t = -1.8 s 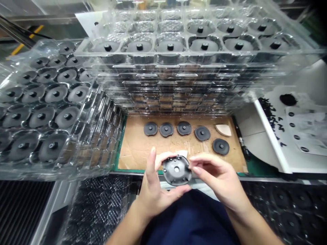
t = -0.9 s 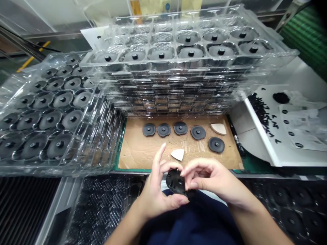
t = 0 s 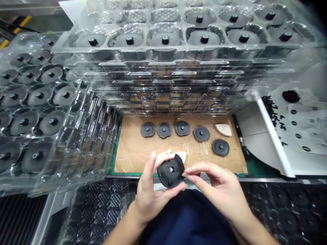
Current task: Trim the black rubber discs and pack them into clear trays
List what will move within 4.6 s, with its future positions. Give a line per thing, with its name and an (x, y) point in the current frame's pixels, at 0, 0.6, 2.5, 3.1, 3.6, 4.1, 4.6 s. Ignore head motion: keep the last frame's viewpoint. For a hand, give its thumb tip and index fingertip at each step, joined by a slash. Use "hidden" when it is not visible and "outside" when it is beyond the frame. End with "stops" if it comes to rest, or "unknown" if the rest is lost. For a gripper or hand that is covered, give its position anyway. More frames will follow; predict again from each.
black rubber disc: (171, 171) (168, 154) hidden hidden hidden hidden hidden
black rubber disc: hidden hidden hidden outside (200, 184) (135, 157) (136, 157)
white wedge-shaped sponge: (181, 156) (181, 156) (181, 156) (181, 156) (181, 156) (178, 159) (146, 160)
left hand: (180, 185)/(152, 155) (175, 165)/(159, 142) unknown
right hand: (187, 176)/(185, 173) (179, 157)/(180, 158) outside outside (202, 190)/(192, 166) (176, 166)/(175, 160) (147, 166)/(135, 163)

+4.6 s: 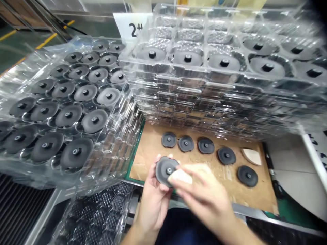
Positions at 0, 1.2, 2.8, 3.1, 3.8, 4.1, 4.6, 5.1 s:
black rubber disc: (168, 171) (179, 166) hidden (238, 213) (199, 184) (191, 190) (201, 196) (201, 187)
white wedge-shaped sponge: (181, 178) (212, 181) hidden (232, 178) (215, 176) (207, 216) (215, 217) (222, 178)
left hand: (168, 177)/(159, 157) (178, 174)/(170, 152) unknown
right hand: (181, 184)/(170, 178) (214, 179)/(204, 179) (244, 212)/(224, 213) (242, 188)/(229, 180) (216, 178)/(209, 168) (201, 204)/(186, 197) (228, 223)/(215, 207) (219, 184)/(212, 175)

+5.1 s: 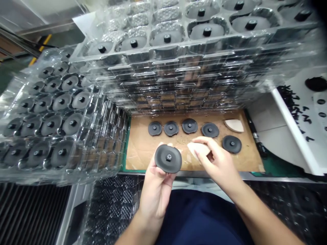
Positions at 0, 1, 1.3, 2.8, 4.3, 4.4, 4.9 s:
black rubber disc: (168, 159) (179, 173) (179, 175) (180, 167) (180, 189) (178, 180) (188, 182)
white wedge-shaped sponge: (197, 150) (196, 173) (203, 142) (162, 186) hidden hidden (224, 161)
left hand: (164, 164)/(164, 145) (181, 176)/(178, 155) (183, 175)/(179, 152) (184, 174)/(179, 161) (182, 179)/(183, 161) (178, 181)/(181, 160) (177, 191)/(191, 162)
right hand: (193, 154)/(189, 149) (203, 173)/(188, 169) (203, 142)/(195, 136) (185, 177)/(166, 180) (182, 173)/(164, 181) (191, 154)/(173, 156) (220, 163)/(211, 155)

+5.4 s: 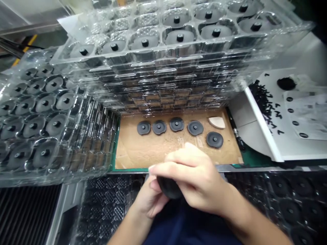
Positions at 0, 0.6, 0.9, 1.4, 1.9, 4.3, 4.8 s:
black rubber disc: (170, 185) (167, 166) (159, 165) (158, 169) (153, 167) (138, 167) (127, 177)
white wedge-shaped sponge: (203, 156) (206, 157) (165, 181) (175, 172) (157, 148) (170, 151) (170, 151)
left hand: (163, 183)/(176, 163) (163, 177)/(167, 149) (159, 174)/(161, 150) (151, 182)/(160, 152) (145, 171)/(162, 150) (120, 167)/(145, 155) (137, 191)/(107, 158)
right hand: (179, 171)/(160, 173) (204, 153)/(197, 145) (160, 178)/(147, 176) (184, 176)/(168, 169) (163, 147)/(149, 146) (171, 159)/(166, 158) unknown

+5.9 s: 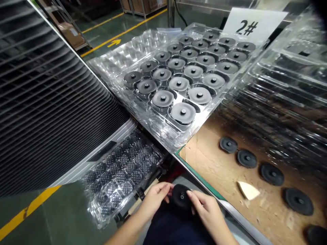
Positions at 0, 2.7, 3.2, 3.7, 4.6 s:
black rubber disc: (181, 197) hidden hidden outside (286, 175)
white wedge-shaped sponge: (248, 191) (248, 191) (248, 191) (248, 191) (310, 184)

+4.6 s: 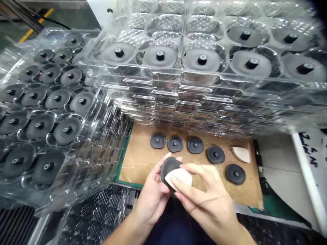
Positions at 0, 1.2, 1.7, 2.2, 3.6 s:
black rubber disc: (172, 173) (183, 178) (182, 181) (195, 199) (185, 188)
white wedge-shaped sponge: (179, 179) (197, 204) (200, 206) (215, 188) (204, 217)
left hand: (175, 179)/(171, 154) (188, 188)/(175, 159) (186, 189)/(175, 160) (188, 209)/(189, 169) (196, 208)/(176, 162)
right hand: (179, 186)/(165, 174) (200, 201)/(190, 190) (201, 205)/(190, 190) (216, 198)/(200, 193) (209, 214)/(198, 199)

